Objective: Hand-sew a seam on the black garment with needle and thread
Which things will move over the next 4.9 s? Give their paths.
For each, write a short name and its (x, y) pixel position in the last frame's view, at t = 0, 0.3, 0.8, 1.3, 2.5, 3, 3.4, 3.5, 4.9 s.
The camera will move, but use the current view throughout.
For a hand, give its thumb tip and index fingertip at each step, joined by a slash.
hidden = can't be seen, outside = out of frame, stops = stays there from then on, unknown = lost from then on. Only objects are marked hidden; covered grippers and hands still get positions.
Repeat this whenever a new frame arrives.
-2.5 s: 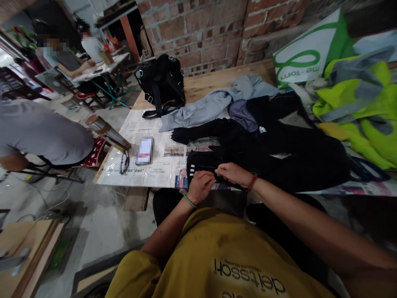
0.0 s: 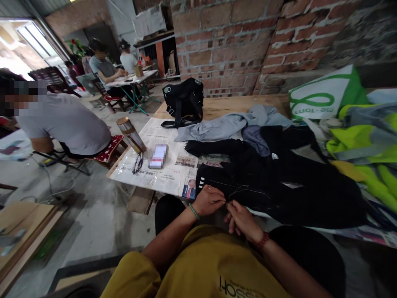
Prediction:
sewing needle with thread: (226, 204) (226, 205) (225, 202) (226, 202) (227, 201) (227, 202) (226, 205) (230, 205) (251, 160)
left hand: (225, 201)/(226, 202) (225, 203)/(226, 205) (221, 195)/(225, 195) (223, 196)/(224, 196) (224, 201)/(225, 201) (223, 201)/(225, 202) (221, 197)/(224, 198) (222, 197)/(224, 198) (220, 195)/(223, 188)
right hand: (224, 204)/(225, 209) (226, 204)/(226, 211) (226, 202)/(227, 209) (228, 202)/(227, 208) (228, 202)/(227, 206) (228, 204)/(227, 208) (229, 208)/(227, 212) (233, 209)/(230, 212) (253, 164)/(249, 162)

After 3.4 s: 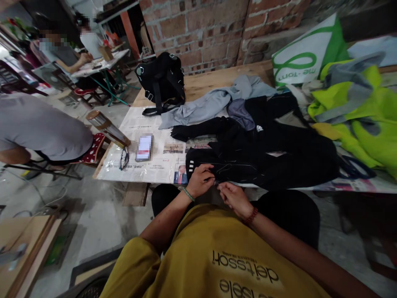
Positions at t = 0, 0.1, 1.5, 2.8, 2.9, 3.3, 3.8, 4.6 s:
sewing needle with thread: (217, 184) (221, 183) (236, 137) (253, 142) stops
left hand: (212, 177)/(215, 178) (212, 178)/(215, 178) (211, 176)/(213, 169) (196, 172)/(200, 166) (196, 173)/(199, 168) (195, 181)/(193, 176) (196, 181)/(197, 180) (199, 178)/(200, 180)
right hand: (220, 186)/(219, 191) (224, 186)/(222, 190) (238, 140)/(235, 139) (251, 143)/(251, 147) stops

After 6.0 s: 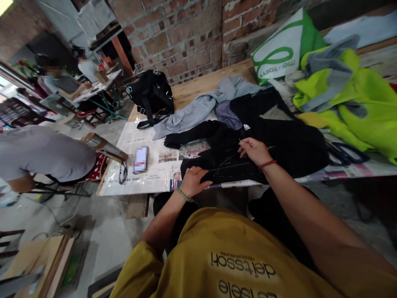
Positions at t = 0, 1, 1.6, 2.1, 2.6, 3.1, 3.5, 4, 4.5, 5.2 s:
sewing needle with thread: (239, 141) hidden (225, 199) (211, 188) (211, 191) (208, 185) stops
left hand: (211, 181)/(209, 172) (209, 187)/(208, 178) (207, 182)/(206, 180) (208, 184)/(209, 177) (205, 181)/(206, 178) (205, 180)/(205, 179) (201, 176)/(205, 176) (201, 176)/(204, 178) (207, 182)/(207, 175) (205, 180)/(205, 179)
right hand: (238, 142)/(239, 145) (261, 206)/(264, 215) (227, 202)/(229, 206) (213, 188)/(214, 191) (213, 192)/(214, 195) (210, 187)/(210, 190) stops

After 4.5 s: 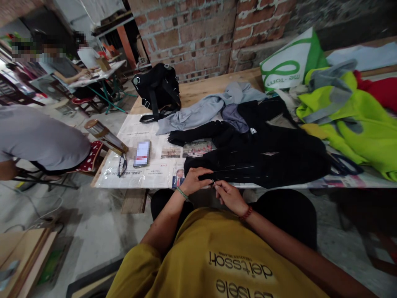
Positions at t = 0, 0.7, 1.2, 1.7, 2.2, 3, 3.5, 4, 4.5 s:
left hand: (213, 181)/(213, 174) (212, 179)/(211, 178) (211, 179)/(212, 178) (211, 178)/(211, 178) (211, 178)/(210, 178) (210, 179)/(210, 179) (207, 175)/(208, 168) (208, 176)/(210, 176) (210, 179)/(212, 174)
right hand: (215, 186)/(214, 188) (215, 186)/(213, 188) (214, 187)/(214, 189) (215, 187)/(214, 190) (215, 188)/(214, 190) (212, 182)/(211, 186) (213, 182)/(213, 185) (213, 182)/(213, 187) (213, 178)/(212, 181)

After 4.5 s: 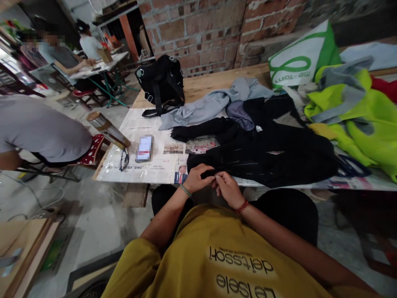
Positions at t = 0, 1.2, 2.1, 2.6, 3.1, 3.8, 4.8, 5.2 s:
sewing needle with thread: (215, 176) (238, 166) (216, 170) (217, 169) (216, 170) (219, 167) (217, 169) (219, 164)
left hand: (213, 176)/(215, 171) (211, 175)/(215, 174) (208, 172)/(214, 171) (211, 175)/(214, 173) (215, 177)/(217, 177) (219, 181)/(221, 182) (218, 177)/(219, 178) (217, 185)/(218, 188)
right hand: (216, 175)/(215, 178) (238, 171)/(234, 167) (217, 168)/(217, 173) (217, 167)/(218, 172) (216, 169)/(217, 171) (218, 164)/(220, 166) (216, 166)/(217, 169) (218, 161)/(221, 164)

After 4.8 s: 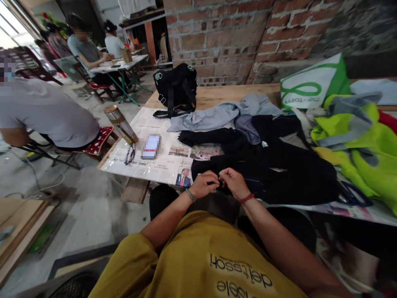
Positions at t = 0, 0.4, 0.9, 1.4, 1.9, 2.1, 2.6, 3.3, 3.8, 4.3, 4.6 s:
sewing needle with thread: (220, 176) (222, 172) (220, 158) (235, 155) (262, 149) (263, 149) (262, 150) (263, 150) (263, 151) (254, 153) (218, 174)
left hand: (220, 184)/(220, 185) (218, 191)/(219, 195) (215, 184)/(217, 185) (215, 183)/(216, 184) (207, 184)/(211, 176) (203, 181)/(205, 175) (202, 173)/(204, 170) (221, 188)/(222, 180) (217, 186)/(222, 178) (214, 184)/(214, 183) (214, 184)/(215, 183)
right hand: (219, 173)/(220, 176) (222, 168)/(224, 172) (230, 156)/(228, 155) (240, 157)/(236, 154) (258, 154)/(256, 155) (259, 153)/(256, 155) (258, 154)/(256, 155) (258, 153)/(256, 155) (258, 154)/(256, 155) (255, 156)/(250, 153) (226, 175)/(217, 175)

